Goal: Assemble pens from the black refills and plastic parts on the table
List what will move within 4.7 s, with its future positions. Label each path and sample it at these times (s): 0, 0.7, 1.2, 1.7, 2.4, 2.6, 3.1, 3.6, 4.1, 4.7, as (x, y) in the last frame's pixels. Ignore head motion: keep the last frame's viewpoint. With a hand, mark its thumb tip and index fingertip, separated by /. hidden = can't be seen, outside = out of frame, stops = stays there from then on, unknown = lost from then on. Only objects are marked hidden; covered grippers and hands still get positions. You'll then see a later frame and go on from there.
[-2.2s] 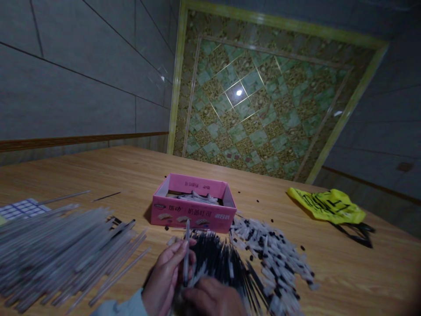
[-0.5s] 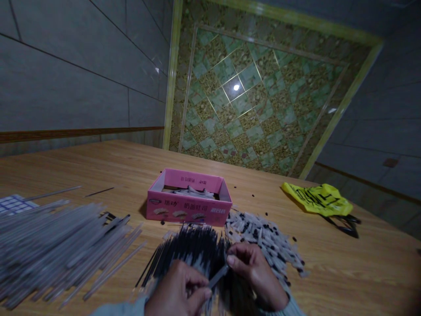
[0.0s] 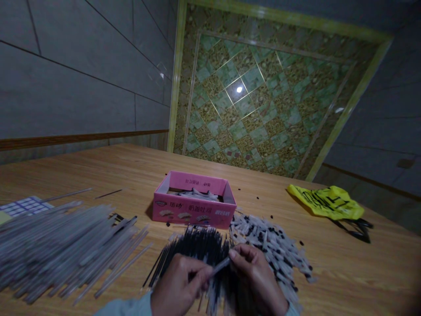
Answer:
translucent pen barrel: hidden hidden (188, 258) (195, 251) (188, 242) (188, 243) (190, 246) (194, 249) (179, 233) (183, 240)
left hand: (209, 267)/(208, 293) (138, 247)/(144, 248) (191, 236)/(190, 240) (195, 246)/(193, 240) (187, 240)/(186, 238) (187, 240)/(187, 239) (189, 241)/(190, 240) (194, 245)/(195, 247) (177, 239)/(181, 235) (182, 241)/(184, 238)
right hand: (233, 248)/(237, 260) (261, 235)/(264, 232) (225, 308)/(212, 310) (217, 309)/(206, 312) (244, 270)/(248, 267) (243, 274)/(246, 271) (246, 277)/(251, 274) (241, 274)/(243, 273) (251, 243)/(252, 234) (236, 270)/(233, 257)

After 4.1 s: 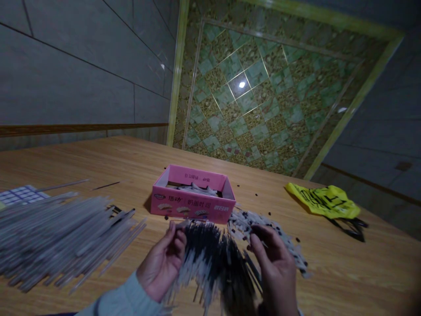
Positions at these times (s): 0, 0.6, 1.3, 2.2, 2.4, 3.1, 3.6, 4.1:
translucent pen barrel: (178, 227) (181, 234) (184, 235) (193, 245) stops
left hand: (175, 233)/(179, 229) (180, 235)/(183, 232) (182, 237)/(183, 234) (194, 242)/(191, 242) (195, 241)/(190, 241) (201, 242)/(191, 242) stops
right hand: (250, 239)/(251, 230) (234, 264)/(231, 252) (239, 278)/(232, 273) (218, 258)/(220, 252) (218, 258)/(218, 255) (222, 251)/(224, 274) (218, 256)/(219, 267) (217, 256)/(220, 275)

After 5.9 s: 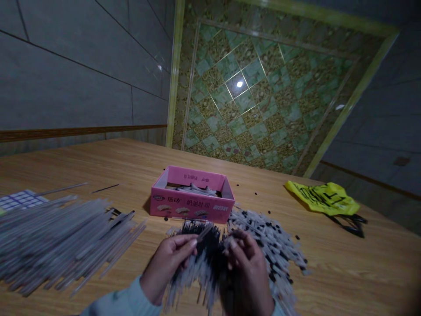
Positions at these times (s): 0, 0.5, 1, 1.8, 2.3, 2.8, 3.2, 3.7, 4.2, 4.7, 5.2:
translucent pen barrel: (195, 243) (206, 253) (206, 260) (205, 255) (214, 182) hidden hidden hidden hidden hidden hidden
translucent pen barrel: hidden hidden hidden hidden hidden hidden hidden hidden (190, 252) (192, 249) (188, 243)
clear pen cap: (228, 243) (229, 241) (224, 250) (220, 249) (229, 182) hidden hidden hidden hidden hidden hidden
left hand: (195, 236)/(200, 238) (207, 254)/(208, 254) (206, 262)/(209, 274) (201, 253)/(207, 253) (195, 246)/(202, 247) (150, 228)/(152, 225) (137, 236)/(141, 237) (150, 228)/(150, 235) (196, 235)/(195, 242) (197, 239)/(194, 239) (191, 238)/(190, 236)
right hand: (226, 249)/(224, 240) (233, 240)/(232, 234) (228, 246)/(229, 244) (229, 244)/(230, 242) (232, 180)/(234, 183) (236, 221)/(235, 218) (238, 254)/(236, 250) (240, 276)/(234, 268) (239, 260)/(239, 258) (230, 262)/(233, 263) (219, 270)/(219, 271)

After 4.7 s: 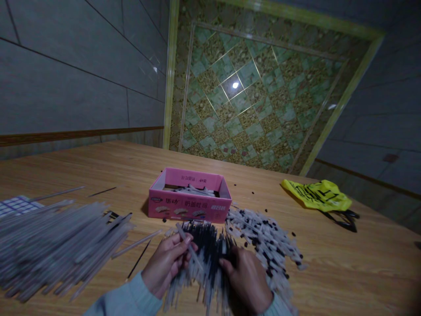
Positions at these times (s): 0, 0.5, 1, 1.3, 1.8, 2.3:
translucent pen barrel: (190, 248) (186, 243) (178, 236) (172, 232) (175, 226) (181, 234)
left hand: (194, 239)/(191, 239) (189, 238)/(187, 237) (179, 233)/(179, 230) (172, 230)/(174, 229) (181, 227)/(184, 219) (180, 235)/(189, 230)
right hand: (227, 260)/(230, 262) (217, 269)/(217, 269) (216, 266)/(221, 278) (218, 277)/(220, 286) (235, 258)/(233, 263) (247, 239)/(250, 241)

